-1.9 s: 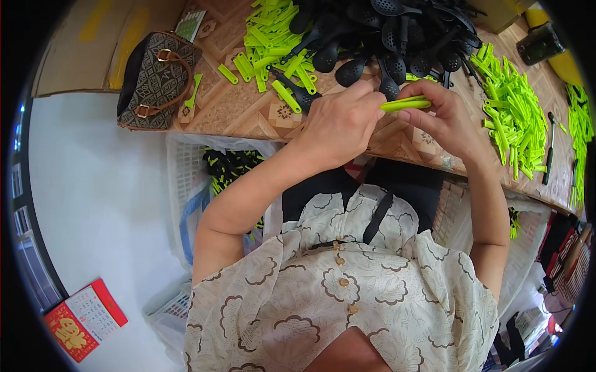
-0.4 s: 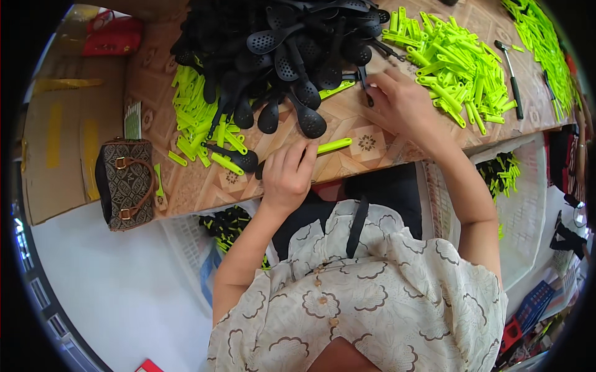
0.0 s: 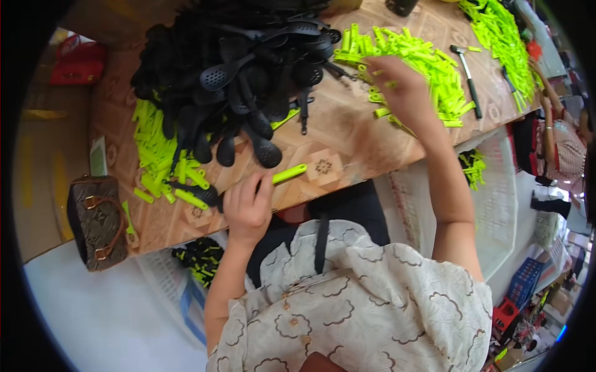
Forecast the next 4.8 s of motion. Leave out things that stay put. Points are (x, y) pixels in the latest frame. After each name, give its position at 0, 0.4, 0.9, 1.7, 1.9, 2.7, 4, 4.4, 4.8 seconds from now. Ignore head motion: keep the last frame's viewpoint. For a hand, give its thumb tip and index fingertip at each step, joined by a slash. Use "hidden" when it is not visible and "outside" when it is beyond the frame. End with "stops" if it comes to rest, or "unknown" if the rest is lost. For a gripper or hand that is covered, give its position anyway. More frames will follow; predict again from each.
small hammer with black grip: (468, 79) (477, 69) (465, 62) (343, 145) (343, 156) (345, 164) (352, 167) (379, 92) (336, 106)
left hand: (266, 186)/(269, 174) (273, 182)/(271, 167) (267, 185)/(264, 171) (260, 194)/(261, 184) (261, 196)/(261, 187) (264, 189)/(264, 181) (265, 196)/(261, 192) (264, 193)/(262, 176) (260, 196)/(260, 178)
right hand: (375, 76)/(369, 59) (482, 73)/(479, 76) (454, 81)/(448, 81) (355, 178)/(343, 157) (359, 175)/(348, 154) (355, 191)/(347, 169) (356, 186)/(346, 168) (395, 131)/(389, 105) (336, 138)/(328, 112)

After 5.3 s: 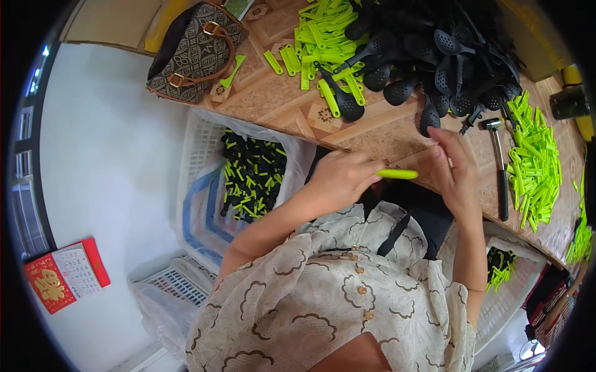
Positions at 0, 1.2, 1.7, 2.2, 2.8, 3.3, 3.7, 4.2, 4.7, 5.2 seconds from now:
green plastic handle: (329, 98) (369, 103) (365, 102) (365, 102) (365, 102) (365, 102) (427, 74) (417, 75) stops
green plastic handle piece: hidden (429, 137) (406, 162) (414, 140) (426, 128) (424, 130) hidden hidden hidden hidden
black plastic spoon: hidden hidden hidden hidden hidden (408, 132) (418, 136) (430, 142) (433, 152) (423, 158)
green plastic handle half: hidden hidden hidden hidden hidden hidden (546, 133) (496, 139) (483, 154) (460, 149)
green plastic handle half: hidden hidden hidden hidden hidden hidden (560, 155) (512, 165) (500, 174) (485, 165)
left hand: (372, 181)/(374, 168) (374, 123)/(373, 106) (406, 159)/(406, 139) (315, 81)/(312, 69) (373, 78)/(383, 68) (377, 91)/(393, 82) (414, 107)/(425, 94) (441, 152)/(445, 134) (438, 161)/(443, 137) (435, 168)/(438, 154)
right hand: (433, 148)/(432, 133) (446, 137)/(439, 130) (411, 174)/(413, 157) (410, 140)/(411, 129) (430, 134)/(430, 120) (519, 142)/(522, 129) (553, 134)/(555, 130) (518, 143)/(511, 127) (493, 149)/(489, 128) (463, 142)/(466, 125)

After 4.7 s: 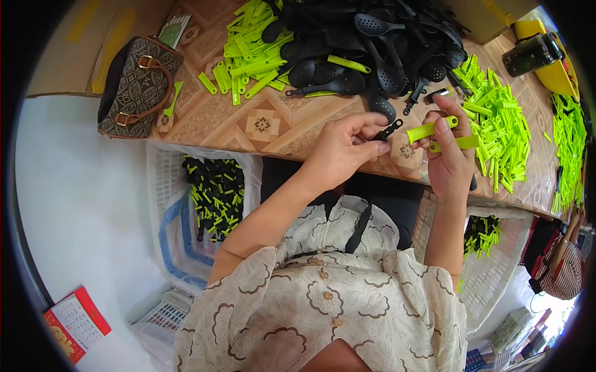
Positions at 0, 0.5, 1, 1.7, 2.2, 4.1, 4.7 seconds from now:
small hammer with black grip: (440, 96) (440, 96) (440, 96) (440, 96) (440, 96) (440, 96) (455, 140)
black plastic spoon: (377, 138) (367, 146) (365, 152) (364, 151) (363, 144) (346, 132) (345, 130)
green plastic handle half: (431, 128) (405, 129) (403, 138) (397, 135) (391, 131) (386, 135) (378, 135)
green plastic handle half: (454, 144) (436, 139) (428, 147) (444, 143) (423, 130) hidden hidden
left hand: (384, 146)/(385, 121) (382, 154)/(384, 139) (382, 155)/(384, 138) (373, 158)/(382, 146) (370, 155)/(373, 139) (354, 146)/(362, 129) (341, 149)/(352, 130)
right hand: (441, 120)/(433, 100) (406, 120)/(407, 102) (392, 144)/(402, 120) (426, 147)/(427, 110) (428, 140)/(418, 122) (429, 146)/(428, 128) (458, 174)/(459, 162)

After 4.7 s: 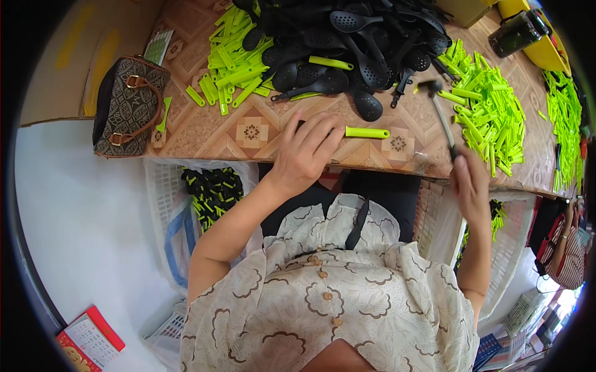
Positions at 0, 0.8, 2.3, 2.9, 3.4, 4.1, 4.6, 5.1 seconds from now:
small hammer with black grip: (446, 130) (408, 165) (468, 135) (448, 130) stops
black plastic spoon: (333, 131) (333, 132) (332, 129) (324, 152) (330, 149) (314, 172) (325, 174) (315, 175)
green plastic handle half: (367, 133) (366, 134) (365, 127) (350, 154) (357, 151) (337, 171) (333, 172) (330, 173)
left hand: (331, 150)/(340, 130) (331, 164)/(331, 133) (322, 141)/(325, 127) (322, 163)/(330, 141) (332, 163)/(333, 135) (301, 187)/(304, 165) (314, 188)/(319, 173) (301, 186)/(306, 168)
right hand: (453, 165)/(452, 152) (426, 192)/(431, 169) (469, 164)/(477, 146) (370, 162)/(370, 150) (364, 161)/(365, 147) (326, 185)/(321, 157) (335, 178)/(331, 181) (331, 177)/(322, 171)

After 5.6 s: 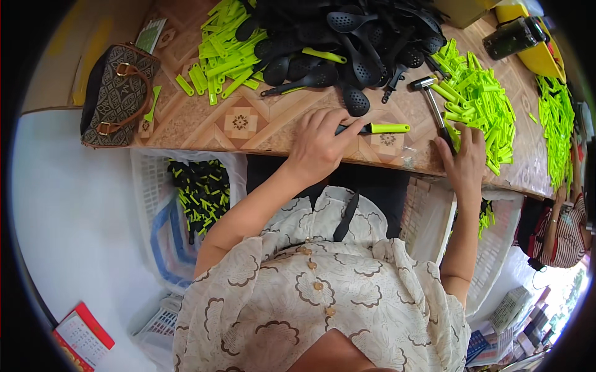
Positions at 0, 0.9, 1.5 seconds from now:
small hammer with black grip: (439, 119) (413, 156) (429, 159)
right hand: (446, 137)/(459, 128) (428, 178)/(422, 153) (431, 184)/(427, 153)

